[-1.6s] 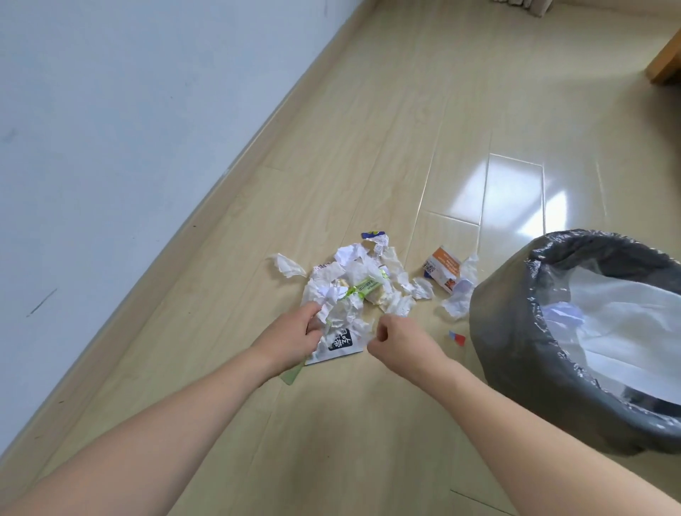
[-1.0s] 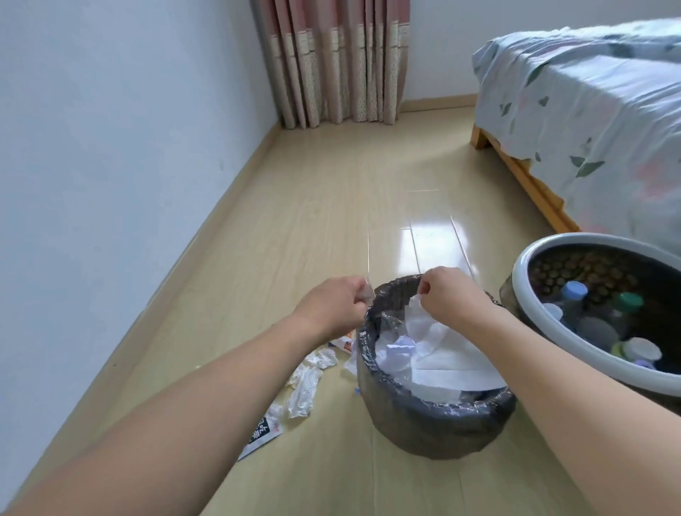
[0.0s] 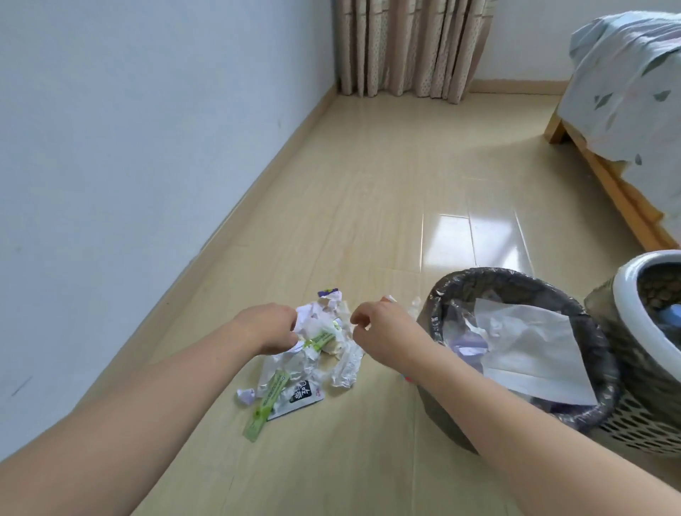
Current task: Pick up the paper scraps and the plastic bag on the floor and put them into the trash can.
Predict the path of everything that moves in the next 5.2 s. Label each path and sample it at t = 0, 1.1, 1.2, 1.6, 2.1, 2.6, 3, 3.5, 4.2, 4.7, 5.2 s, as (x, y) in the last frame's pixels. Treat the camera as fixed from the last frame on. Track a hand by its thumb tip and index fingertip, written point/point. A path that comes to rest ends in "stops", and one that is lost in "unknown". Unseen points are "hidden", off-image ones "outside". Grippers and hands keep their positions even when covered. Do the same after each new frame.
green stick wrapper: (266, 404) (267, 381) (280, 368) (370, 276) (473, 325) stops
black and white snack packet: (297, 395) (297, 395) (297, 395) (297, 395) (297, 395) (297, 395) (297, 395) (313, 388) (305, 370) (300, 336) (477, 321)
long white tissue piece: (347, 365) (348, 356) (345, 346) (437, 277) (525, 342) (534, 332) (534, 332) (534, 332) (534, 332) (534, 332) hidden
yellowish crumpled tissue: hidden (345, 354) (345, 354) (345, 354) (345, 354) (345, 354) (345, 354) (349, 351) (356, 359) (376, 318) (518, 362)
left hand: (291, 330)/(287, 329) (266, 388)/(263, 393) (276, 375)/(274, 374) (373, 281)/(372, 280) (478, 313)/(483, 320) (318, 301)/(318, 303) (291, 397)/(292, 397) (288, 409)/(288, 392) (280, 378)/(289, 368) (298, 320)/(301, 318) (474, 291)/(474, 287)
right hand: (359, 325)/(351, 319) (349, 359)/(351, 369) (350, 344)/(352, 351) (463, 267)/(450, 268) (560, 318)/(544, 322) (396, 305)/(384, 298) (361, 373)/(357, 368) (341, 355)/(349, 350) (361, 359)/(357, 362) (380, 301)/(380, 306) (547, 335)/(556, 342)

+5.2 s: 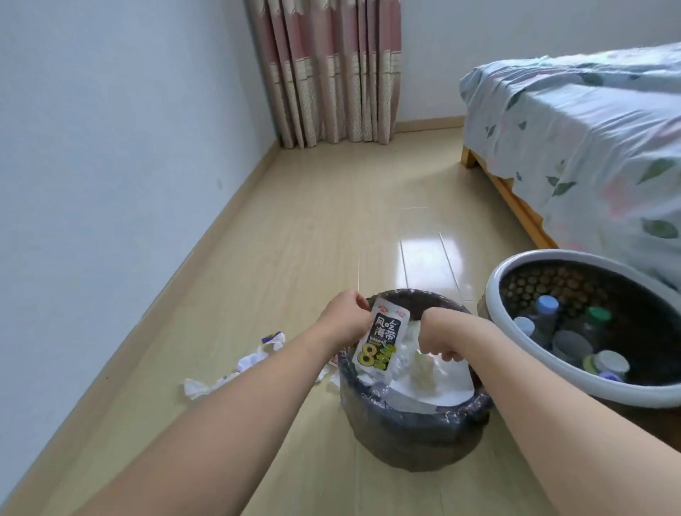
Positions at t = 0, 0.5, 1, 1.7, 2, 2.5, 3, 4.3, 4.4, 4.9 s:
green stick wrapper: (266, 385) (266, 385) (266, 385) (281, 369) (276, 362) (261, 330) (384, 339) stops
black and white snack packet: (381, 339) (404, 368) stops
small red and blue scrap: (345, 405) (345, 405) (342, 405) (338, 405) hidden hidden hidden (386, 372) stops
yellowish crumpled tissue: (425, 371) (432, 365) (439, 360) stops
twisted white tissue scrap: (196, 388) (196, 388) (196, 388) (196, 388) (196, 388) (196, 388) (196, 388) (196, 388) (196, 388) (182, 384)
left hand: (368, 314)/(369, 310) (268, 317)/(280, 320) (262, 381)/(267, 379) (266, 378)/(265, 385) (263, 371)/(257, 383) (255, 329)/(255, 330) (361, 313)/(365, 315) (187, 426)/(192, 425) (178, 427)/(181, 426) (174, 427)/(178, 427)
right hand: (433, 342)/(436, 347) (350, 320)/(340, 316) (318, 401)/(320, 389) (341, 405)/(340, 410) (336, 413)/(337, 413) (312, 334)/(312, 335) (427, 321)/(424, 331) (270, 393)/(272, 384) (247, 382)/(247, 373) (201, 385)/(198, 385)

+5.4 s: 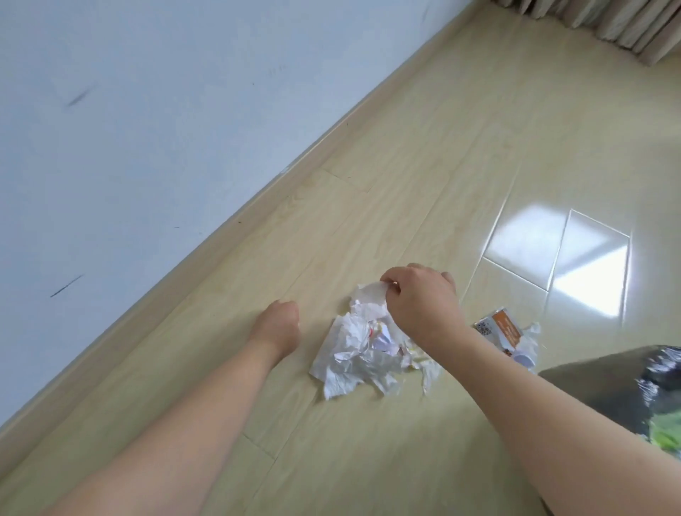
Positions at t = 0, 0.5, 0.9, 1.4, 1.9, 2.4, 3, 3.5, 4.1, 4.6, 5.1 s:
orange and white carton: (499, 331) (499, 331) (499, 331) (499, 331) (496, 332) (493, 305) (663, 284) outside stops
blue and yellow wrapper piece: (430, 274) (430, 274) (430, 274) (430, 274) (430, 274) (427, 276) (518, 259) outside hidden hidden hidden
blue sachet: hidden hidden hidden hidden hidden (497, 339) (497, 339) (497, 339) (497, 339) (489, 323) (504, 309)
twisted white tissue scrap: (373, 290) outside outside hidden hidden hidden hidden hidden hidden hidden hidden
left hand: (290, 321)/(294, 321) (508, 316)/(518, 324) outside (448, 263)/(457, 266) (415, 262)/(423, 257) (415, 275)/(413, 274) (508, 273)/(504, 270) outside (440, 289)/(446, 277) (425, 288)/(429, 286) (425, 290)/(425, 290)
right hand: (400, 282)/(382, 284) outside outside (609, 325)/(582, 313) (518, 333)/(515, 322) (506, 311)/(504, 305) (666, 282)/(676, 295) outside (543, 317)/(525, 305) (505, 339)/(500, 331) (524, 312)/(512, 314)

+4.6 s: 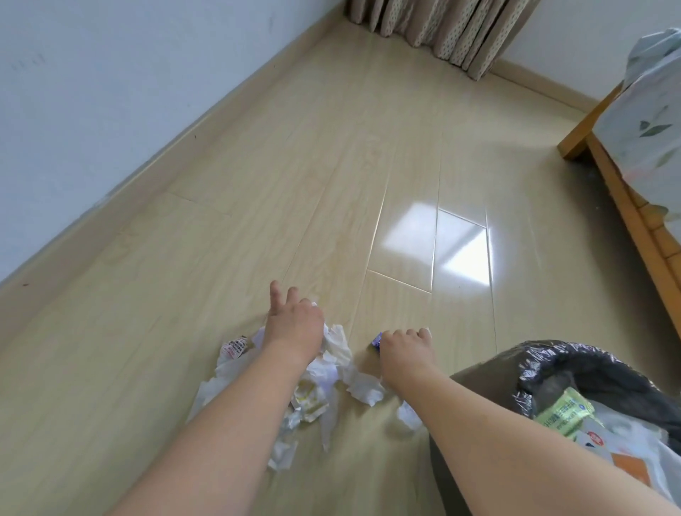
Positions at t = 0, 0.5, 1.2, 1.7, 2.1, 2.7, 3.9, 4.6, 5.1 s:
blue sachet: (378, 342) (387, 326) (633, 407) (564, 497) stops
small crumpled white tissue: (315, 307) (320, 326) (464, 305) (543, 435) stops
thin white tissue scrap: (431, 361) (431, 361) (431, 361) (429, 361) (428, 361) (426, 361) outside outside hidden
curled lavender paper scrap: (404, 380) (404, 380) (404, 380) (404, 380) (404, 380) (404, 380) (646, 374) (600, 391) (600, 391)
flat white tissue scrap: (410, 415) (410, 415) (410, 415) (410, 415) (410, 415) (410, 415) (410, 415) (410, 415) (419, 403)
left hand: (305, 320)/(312, 315) (306, 321)/(308, 320) (481, 319)/(481, 348) (573, 356)/(568, 352) (372, 297)/(380, 302) (415, 344)/(434, 343) (578, 316)/(587, 317) (428, 324)/(442, 329) (355, 371)/(363, 361)
right hand: (394, 357)/(389, 349) (404, 328)/(394, 332) outside/(662, 426) outside (508, 403)/(472, 363) (412, 396)/(424, 394) outside (585, 456)/(544, 422) (405, 422)/(418, 401)

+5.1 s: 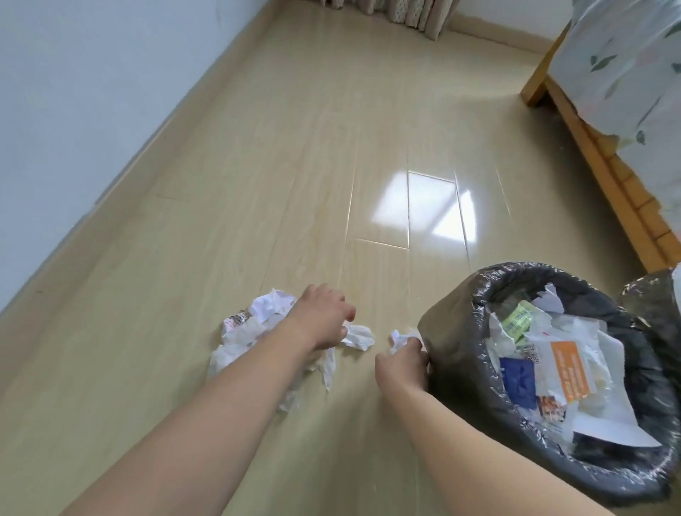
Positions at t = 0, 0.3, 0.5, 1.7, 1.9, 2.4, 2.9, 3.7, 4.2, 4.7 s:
flat white tissue scrap: (404, 342) (386, 351) (385, 367) (363, 383) (392, 346) hidden hidden hidden hidden hidden
crumpled white tissue scrap: hidden hidden hidden (335, 320) (327, 304) (503, 338) stops
tiny lavender paper scrap: hidden (364, 378) (364, 378) (364, 378) (364, 378) (364, 378) (364, 378) (362, 382) (370, 361) (599, 312)
pale paper strip: hidden hidden hidden hidden hidden hidden hidden hidden (340, 301) (520, 287)
left hand: (344, 323)/(351, 314) (353, 310)/(360, 303) (362, 309)/(374, 302) (335, 302)/(345, 311) (346, 293)/(354, 295) (559, 323)/(556, 322) (343, 301)/(350, 301) (333, 340)/(335, 335) (333, 303)/(326, 314) (541, 289)/(538, 307)
right hand: (392, 356)/(403, 339) (391, 348)/(390, 352) (385, 366)/(390, 373) (380, 381)/(370, 388) (410, 341)/(400, 346) (614, 325)/(588, 325) (462, 340)/(432, 324) (368, 382)/(364, 385) (373, 362)/(365, 378) (619, 333)/(587, 333)

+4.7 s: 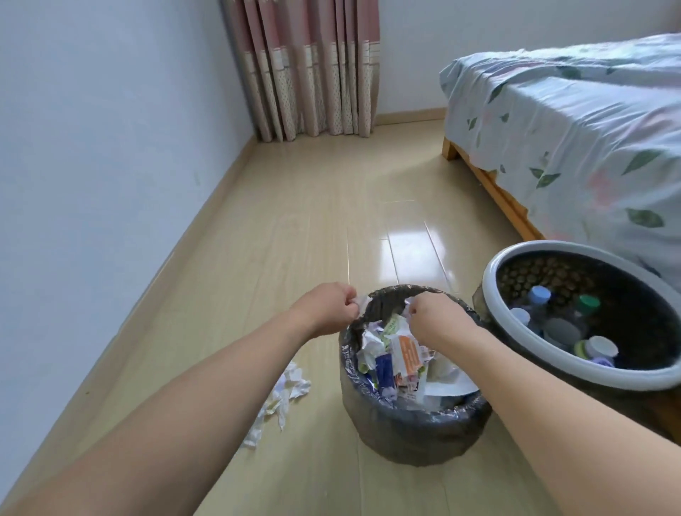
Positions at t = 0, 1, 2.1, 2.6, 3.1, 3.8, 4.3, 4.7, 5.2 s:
pale paper strip: (362, 304) (477, 347) stops
long white tissue strip: hidden hidden (263, 363) (284, 318) (381, 340) stops
wrinkled white tissue scrap: (296, 384) (296, 384) (275, 364) (373, 334) hidden hidden hidden hidden hidden
folded white tissue scrap: hidden hidden hidden hidden (280, 329) (280, 329) (287, 337) (274, 342) (263, 298)
narrow white tissue scrap: hidden hidden hidden (283, 399) (283, 399) (283, 399) (288, 395) (292, 396) (291, 331)
left hand: (352, 302)/(345, 313) (283, 363)/(292, 352) (264, 351)/(266, 352) (302, 297)/(304, 300) (387, 304)/(394, 305) (234, 339)/(245, 337) (275, 342)/(283, 338) (266, 353)/(273, 354) (265, 309)/(269, 306)
right hand: (422, 317)/(410, 323) (301, 400)/(299, 391) (276, 355)/(274, 362) (383, 320)/(379, 327) (446, 326)/(429, 319) (287, 358)/(279, 352) (291, 401)/(293, 394) (300, 401)/(294, 405) (305, 336)/(300, 341)

